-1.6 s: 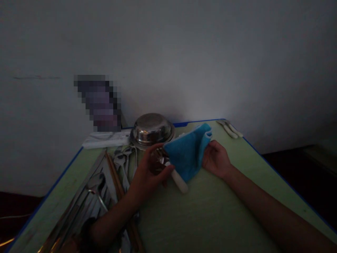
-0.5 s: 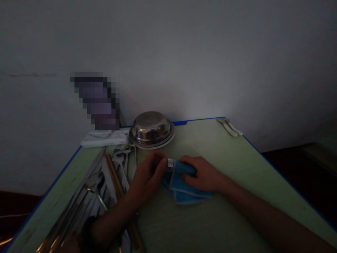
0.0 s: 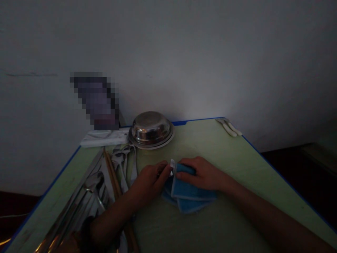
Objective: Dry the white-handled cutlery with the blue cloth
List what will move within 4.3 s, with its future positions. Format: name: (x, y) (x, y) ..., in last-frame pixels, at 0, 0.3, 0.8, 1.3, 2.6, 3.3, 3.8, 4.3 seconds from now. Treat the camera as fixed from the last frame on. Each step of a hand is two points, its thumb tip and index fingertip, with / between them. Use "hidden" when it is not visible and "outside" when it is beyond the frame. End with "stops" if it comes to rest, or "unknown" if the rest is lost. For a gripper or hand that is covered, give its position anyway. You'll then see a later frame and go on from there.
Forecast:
blue cloth: (189, 188) (191, 192) (194, 191) (193, 195) (197, 193) stops
white-handled fork: (171, 173) (173, 175) (169, 167) (172, 171) (177, 171) stops
left hand: (173, 167)/(176, 175) (174, 169)/(178, 177) (166, 158)/(166, 171) (172, 165)/(172, 179) (177, 179)/(177, 165) (175, 177)/(174, 162) (178, 180)/(176, 163) (177, 180)/(177, 163)
right hand: (177, 178)/(180, 176) (178, 177)/(181, 179) (186, 177)/(184, 178) (181, 181)/(187, 182) (182, 175)/(184, 177) stops

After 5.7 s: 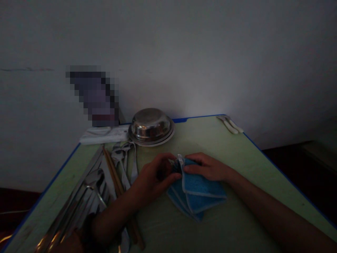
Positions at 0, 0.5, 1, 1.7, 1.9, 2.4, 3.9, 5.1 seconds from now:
left hand: (177, 175)/(175, 160) (175, 173)/(177, 155) (176, 173)/(177, 162) (176, 170)/(175, 170) (175, 170)/(176, 170) (173, 169)/(175, 169) (174, 171)/(175, 168) (164, 164)/(167, 154)

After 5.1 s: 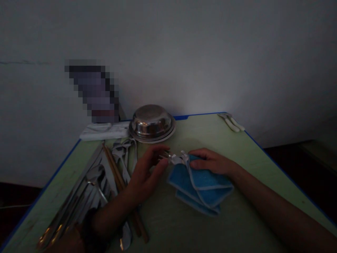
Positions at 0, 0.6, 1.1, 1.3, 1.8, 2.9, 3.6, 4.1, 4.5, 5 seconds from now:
blue cloth: (201, 183) (202, 181) (201, 184) (199, 183) (198, 182) (221, 186) (212, 192) (193, 175) (208, 196) (200, 177)
white-handled fork: (178, 160) (180, 159) (182, 164) (179, 161) (179, 162) (168, 152) (133, 148) (139, 141) (132, 150) (134, 135)
left hand: (166, 159)/(169, 150) (171, 163)/(173, 150) (174, 168)/(179, 153) (170, 164)/(175, 151) (168, 164)/(174, 151) (159, 157)/(167, 153) (119, 158)/(124, 163) (134, 141)/(133, 156) (125, 168)/(127, 173) (116, 139)/(115, 155)
right hand: (190, 166)/(186, 168) (191, 164)/(184, 165) (189, 168)/(183, 167) (189, 167)/(183, 168) (189, 167)/(184, 168) (186, 166)/(192, 164) (148, 165)/(159, 154) (163, 160)/(161, 148) (149, 180)/(157, 159) (159, 164)/(164, 151)

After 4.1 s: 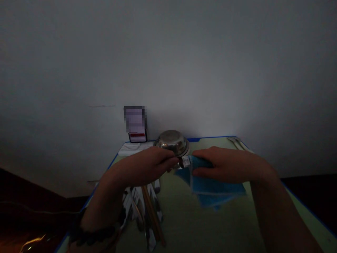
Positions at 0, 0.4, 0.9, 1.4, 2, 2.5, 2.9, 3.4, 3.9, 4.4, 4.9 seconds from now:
blue cloth: (211, 184) (219, 193) (215, 184) (213, 185) (213, 187) (212, 181) (207, 176) (210, 182) (201, 169) (201, 173) (195, 170)
white-handled fork: (180, 162) (179, 167) (179, 159) (178, 166) (179, 164) (181, 163) (180, 161) (183, 162) (179, 160) (179, 148) (176, 138)
left hand: (179, 162)/(174, 171) (178, 176)/(174, 180) (172, 161)/(167, 169) (179, 164)/(168, 181) (180, 165)/(168, 179) (171, 162)/(162, 174) (174, 160)/(166, 172) (176, 161)/(166, 172) (172, 159)/(166, 170) (169, 136)/(165, 149) (174, 135)/(175, 138)
right hand: (195, 174)/(190, 167) (192, 182)/(189, 174) (195, 175)/(193, 169) (191, 176)/(189, 170) (192, 174)/(188, 170) (199, 173)/(194, 166) (196, 169)/(192, 163) (195, 175)/(192, 167) (195, 156)/(197, 158) (196, 167)/(192, 163) (192, 156)/(193, 160)

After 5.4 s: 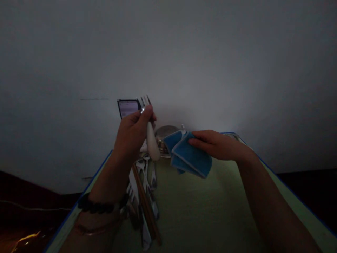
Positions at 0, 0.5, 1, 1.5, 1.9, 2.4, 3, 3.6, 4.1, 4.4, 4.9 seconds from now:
blue cloth: (189, 153) (195, 134) (193, 132) (191, 161) (203, 170) (202, 169) (196, 153) (198, 150) (179, 140) (177, 138) (194, 129)
white-handled fork: (149, 126) (159, 135) (159, 143) (172, 153) (175, 152) (179, 149) (177, 143) (177, 141) (170, 133) (167, 135) (169, 147)
left hand: (154, 108)/(156, 122) (167, 143)/(167, 146) (163, 147)/(157, 158) (173, 157)/(169, 163) (170, 156)/(168, 158) (174, 152)/(172, 154) (173, 146)/(165, 150) (172, 144)/(168, 148) (166, 134)/(161, 142) (164, 136)/(158, 145) (165, 147)/(165, 149)
right hand: (189, 142)/(191, 150) (202, 124)/(201, 132) (204, 122)/(198, 129) (186, 150)/(185, 156) (192, 156)/(187, 155) (187, 156)/(184, 153) (192, 139)/(188, 140) (188, 134)/(196, 127) (185, 163)/(185, 123) (194, 139)/(189, 127) (206, 122)/(209, 125)

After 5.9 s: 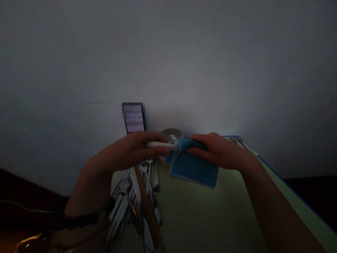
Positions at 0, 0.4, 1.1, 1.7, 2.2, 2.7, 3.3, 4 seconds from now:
blue cloth: (193, 163) (194, 164) (202, 167) (201, 166) (200, 162) (202, 168) (203, 167) (201, 161)
white-handled fork: (171, 146) (176, 148) (176, 148) (176, 152) (174, 156) (180, 153) (180, 152) (181, 148)
left hand: (168, 151)/(168, 152) (170, 153)/(169, 153) (170, 154)/(167, 156) (174, 157)/(170, 157) (171, 159)/(170, 158) (177, 157)/(176, 157) (175, 157)/(175, 157) (178, 152)/(175, 155)
right hand: (188, 152)/(188, 151) (191, 152)/(190, 152) (193, 154)/(189, 154) (193, 155)/(196, 159) (194, 154)/(197, 161) (189, 159)/(188, 159) (191, 157)/(190, 159) (190, 151)/(191, 154)

